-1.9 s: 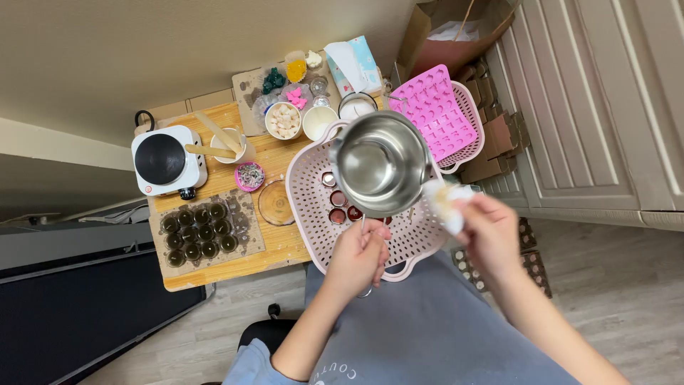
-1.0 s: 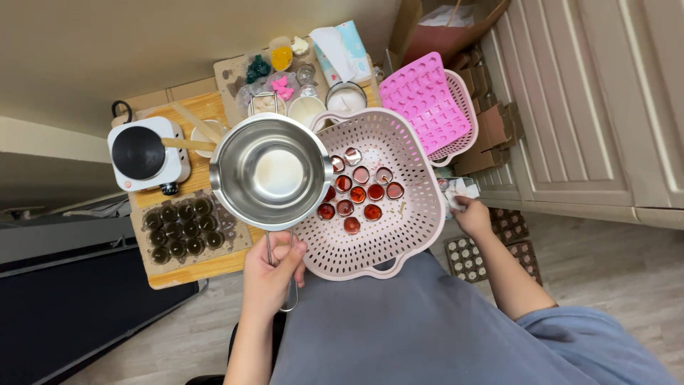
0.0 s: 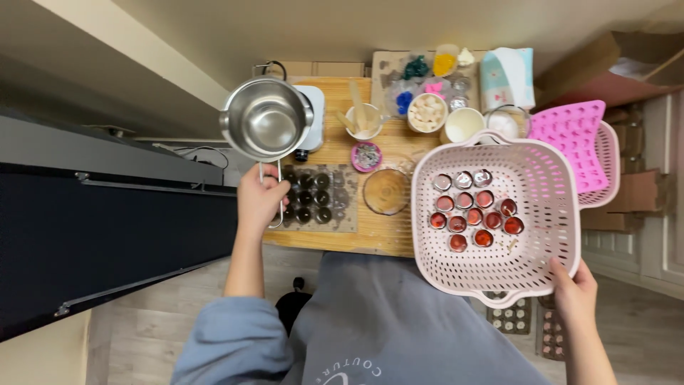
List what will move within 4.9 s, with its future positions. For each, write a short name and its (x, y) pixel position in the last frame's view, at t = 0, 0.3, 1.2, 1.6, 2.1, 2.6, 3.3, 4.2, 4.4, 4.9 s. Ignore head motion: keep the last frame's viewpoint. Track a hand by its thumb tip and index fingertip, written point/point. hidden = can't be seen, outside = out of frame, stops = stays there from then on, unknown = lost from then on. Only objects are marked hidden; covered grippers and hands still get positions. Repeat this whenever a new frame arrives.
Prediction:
steel melting pot with wire handle: (266, 119) (274, 111) (253, 108) stops
pink silicone cup of wicks: (366, 156) (366, 156) (366, 156) (344, 156) (326, 162) (200, 189) (140, 238) (116, 258) (140, 263) (287, 333)
short candle wick with metal tab: hidden hidden hidden hidden hidden hidden hidden (386, 238) (386, 245) (427, 260)
left hand: (286, 184)/(279, 177) (295, 173)/(288, 166) (273, 161)/(245, 146) (253, 201)/(227, 184) (292, 206)/(279, 188) (367, 235)/(342, 169) (383, 254)/(372, 197) (381, 254)/(375, 199) (385, 258)/(381, 202) (424, 255)/(426, 219)
right hand: (552, 260)/(553, 252) (557, 270)/(559, 261) (387, 168)/(404, 143) (388, 166)/(392, 163) (388, 173)/(385, 173) (380, 211)/(372, 216) (390, 236)/(389, 214) (408, 251)/(401, 235) (405, 263)/(401, 246) (448, 274)/(442, 255)

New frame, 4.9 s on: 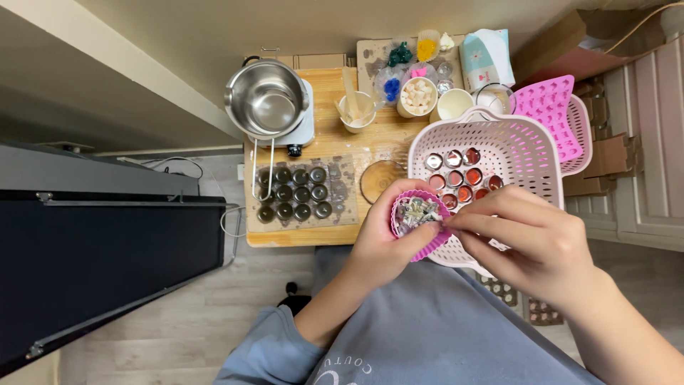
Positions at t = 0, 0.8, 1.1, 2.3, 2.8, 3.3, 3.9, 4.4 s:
pink silicone cup of wicks: (419, 220) (430, 228) (397, 233) (387, 239) (389, 240) (391, 238) (400, 237) (402, 238)
short candle wick with metal tab: (441, 225) (475, 223) (443, 168) (417, 173) stops
left hand: (434, 225)/(431, 192) (455, 234)/(433, 206) (412, 239)/(393, 211) (403, 251)/(382, 220) (406, 251)/(384, 221) (407, 250)/(387, 218) (426, 261)/(396, 216) (429, 262)/(396, 216)
right hand: (462, 234)/(455, 217) (479, 233)/(480, 219) (451, 176)/(453, 169) (424, 180)/(424, 177) (423, 179)/(423, 174) (429, 175)/(428, 169) (425, 187)/(425, 179) (423, 183)/(422, 179)

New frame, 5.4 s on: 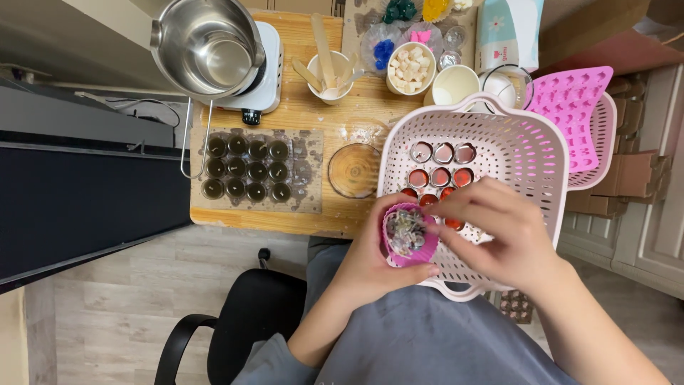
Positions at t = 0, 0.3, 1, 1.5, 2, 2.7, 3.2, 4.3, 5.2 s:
pink silicone cup of wicks: (408, 233) (421, 234) (432, 234) (433, 232) (433, 230) (430, 232) (433, 233) (385, 241) (376, 236)
short candle wick with metal tab: hidden hidden hidden hidden hidden (451, 227) (452, 228) (446, 156) (446, 160)
left hand: (435, 272)/(409, 201) (448, 282)/(426, 199) (454, 283)/(435, 198) (440, 259)/(438, 197) (442, 237)/(434, 192) (439, 227)/(433, 214) (439, 229)/(432, 219) (390, 243)/(386, 234) (382, 237)/(378, 232)
right hand: (439, 231)/(435, 213) (438, 243)/(435, 223) (450, 237)/(455, 224) (454, 240)/(458, 230) (460, 246)/(459, 233) (458, 236)/(465, 225) (457, 236)/(464, 226) (451, 160)/(455, 157) (452, 166)/(457, 163)

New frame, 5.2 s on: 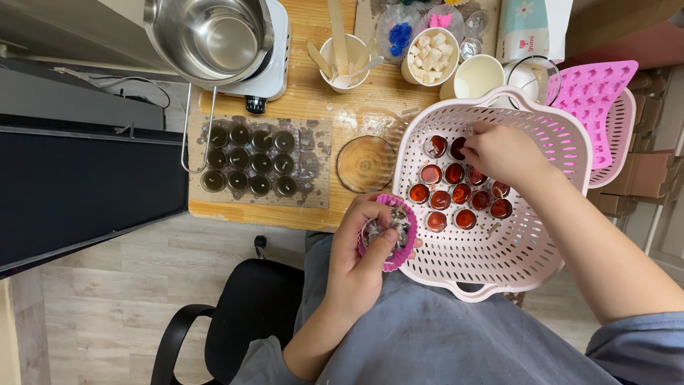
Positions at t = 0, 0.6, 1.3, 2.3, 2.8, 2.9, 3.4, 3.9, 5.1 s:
pink silicone cup of wicks: (389, 231) (422, 227) (445, 237) (449, 233) (447, 231) (446, 231) (444, 225) (426, 224) (422, 226)
short candle wick with metal tab: (461, 149) (480, 147) stops
short candle wick with metal tab: hidden hidden (466, 233) (456, 230) (457, 227) (460, 227) (463, 213) (500, 143) (484, 147)
left hand: (395, 231)/(392, 226) (427, 228)/(423, 218) (452, 239)/(456, 231) (442, 223)/(449, 223) (441, 220)/(447, 220) (445, 219)/(448, 220) (462, 233)/(452, 207) (443, 244)/(432, 218) (437, 246)/(429, 224)
right hand: (466, 155)/(471, 153) (485, 209)/(481, 189) (476, 233)/(474, 215) (470, 244)/(470, 231) (466, 240)/(472, 224) (469, 242)/(476, 231) (493, 224)/(494, 213) (518, 151)/(517, 147) (498, 147)/(499, 153)

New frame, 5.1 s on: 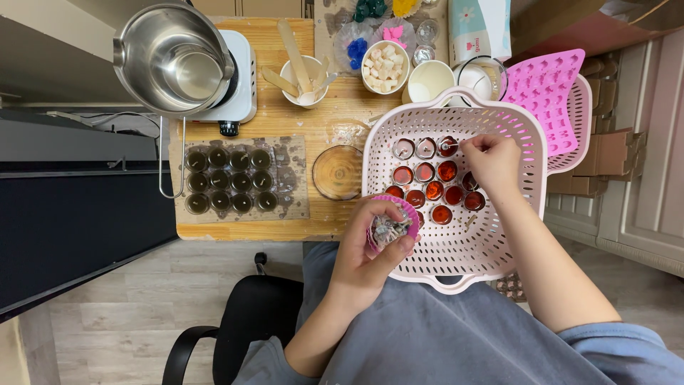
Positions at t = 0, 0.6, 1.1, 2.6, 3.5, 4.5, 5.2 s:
pink silicone cup of wicks: (392, 225) (392, 223) (392, 222) (392, 223) (393, 222) (420, 221) (429, 226)
left hand: (408, 242)/(399, 222) (409, 241)/(399, 221) (409, 239)/(400, 220) (410, 240)/(400, 221) (409, 238)/(399, 221) (443, 246)/(419, 185) (451, 252)/(429, 186)
right hand: (466, 143)/(468, 149) (463, 142)/(468, 142) (458, 144)/(463, 143) (454, 153)/(458, 150) (456, 148)/(460, 144) (456, 217)/(452, 192) (446, 229)/(447, 210)

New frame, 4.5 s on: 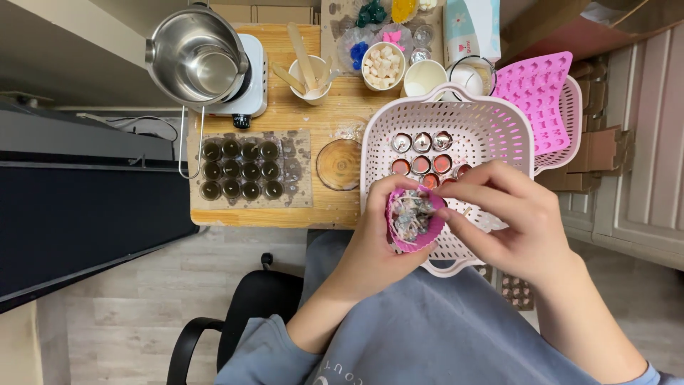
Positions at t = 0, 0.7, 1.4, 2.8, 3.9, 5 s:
pink silicone cup of wicks: (415, 218) (422, 222) (424, 226) (424, 220) (420, 223) (327, 219)
short candle wick with metal tab: hidden hidden hidden (443, 223) (445, 217) (400, 163)
left hand: (437, 242)/(413, 184) (444, 248)/(422, 184) (440, 238)/(434, 204) (421, 214)/(427, 199) (439, 238)/(431, 201) (341, 225)/(332, 199)
right hand: (448, 213)/(442, 189) (438, 225)/(438, 207) (449, 226)/(447, 221) (444, 232)/(449, 212) (461, 226)/(457, 203) (408, 165)/(408, 160)

